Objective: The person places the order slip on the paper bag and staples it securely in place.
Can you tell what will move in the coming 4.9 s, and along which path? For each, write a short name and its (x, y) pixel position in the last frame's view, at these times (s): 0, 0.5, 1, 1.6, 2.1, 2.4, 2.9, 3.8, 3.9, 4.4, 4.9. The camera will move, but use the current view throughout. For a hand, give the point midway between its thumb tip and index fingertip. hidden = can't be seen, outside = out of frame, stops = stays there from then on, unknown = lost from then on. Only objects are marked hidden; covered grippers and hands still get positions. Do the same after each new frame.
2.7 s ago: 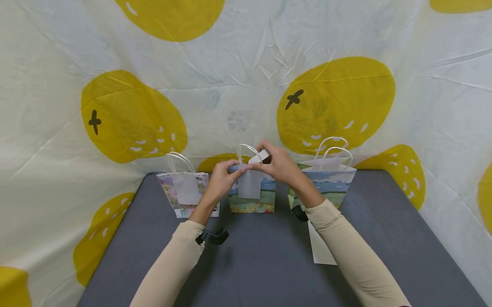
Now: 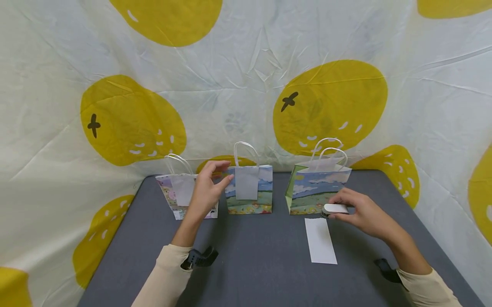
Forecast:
small white stapler: (335, 210) (345, 219) (351, 224) (349, 221) (345, 220) stops
left hand: (237, 171) (243, 180) (250, 189) (260, 197) (263, 198) (265, 199) (273, 204) (297, 219) (299, 220) (307, 223) (312, 224)
right hand: (335, 214) (346, 222) (353, 228) (351, 224) (349, 223) (349, 222) (350, 208) (351, 163) (348, 163) (343, 167) (344, 168)

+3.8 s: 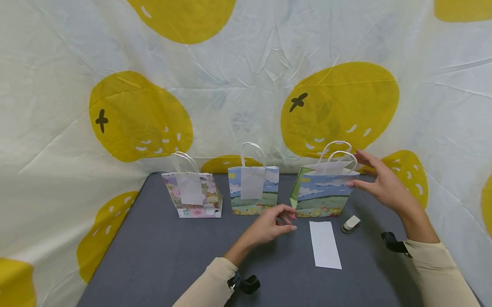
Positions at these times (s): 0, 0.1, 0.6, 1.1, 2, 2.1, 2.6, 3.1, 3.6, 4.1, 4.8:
white order slip: (325, 245) (325, 245) (325, 245) (325, 245) (326, 245) (326, 246) (327, 246) (327, 244) (324, 226) (326, 208) (327, 197)
left hand: (302, 222) (304, 223) (312, 226) (317, 227) (324, 229) (325, 229) (325, 231) (320, 235) (322, 218) (326, 197) (328, 187)
right hand: (359, 167) (357, 167) (351, 170) (352, 172) (351, 173) (351, 172) (351, 173) (351, 173) (350, 172) (346, 176) (341, 177)

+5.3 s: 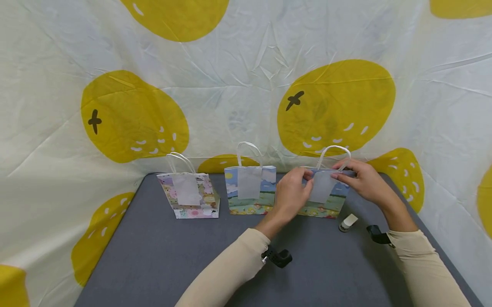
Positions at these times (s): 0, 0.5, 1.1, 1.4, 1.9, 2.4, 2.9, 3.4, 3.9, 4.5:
right hand: (339, 175) (340, 176) (339, 177) (339, 176) (341, 177) (340, 178) (346, 178) (361, 184) (359, 207) (354, 222)

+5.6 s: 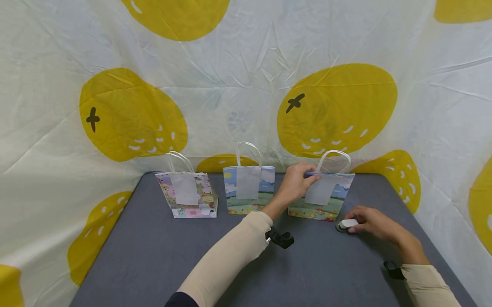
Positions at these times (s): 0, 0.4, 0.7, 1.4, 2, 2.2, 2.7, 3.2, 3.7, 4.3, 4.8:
small white stapler: (347, 225) (349, 222) (354, 215) (371, 183) (365, 163) (358, 161) (338, 164) (330, 170) (329, 177) stops
right hand: (353, 227) (356, 226) (360, 217) (376, 184) (371, 158) (364, 157) (343, 161) (336, 169) (337, 166) (332, 181) (330, 179)

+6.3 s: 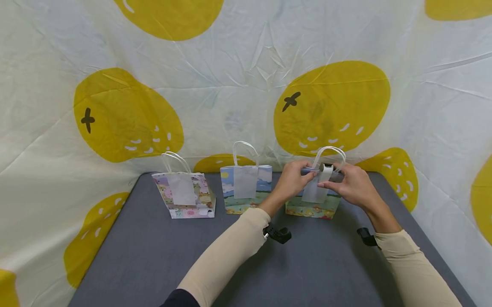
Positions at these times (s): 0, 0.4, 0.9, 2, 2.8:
small white stapler: (326, 175) (325, 174) (326, 173) (339, 164) (362, 168)
right hand: (328, 177) (328, 177) (328, 176) (339, 165) (365, 171)

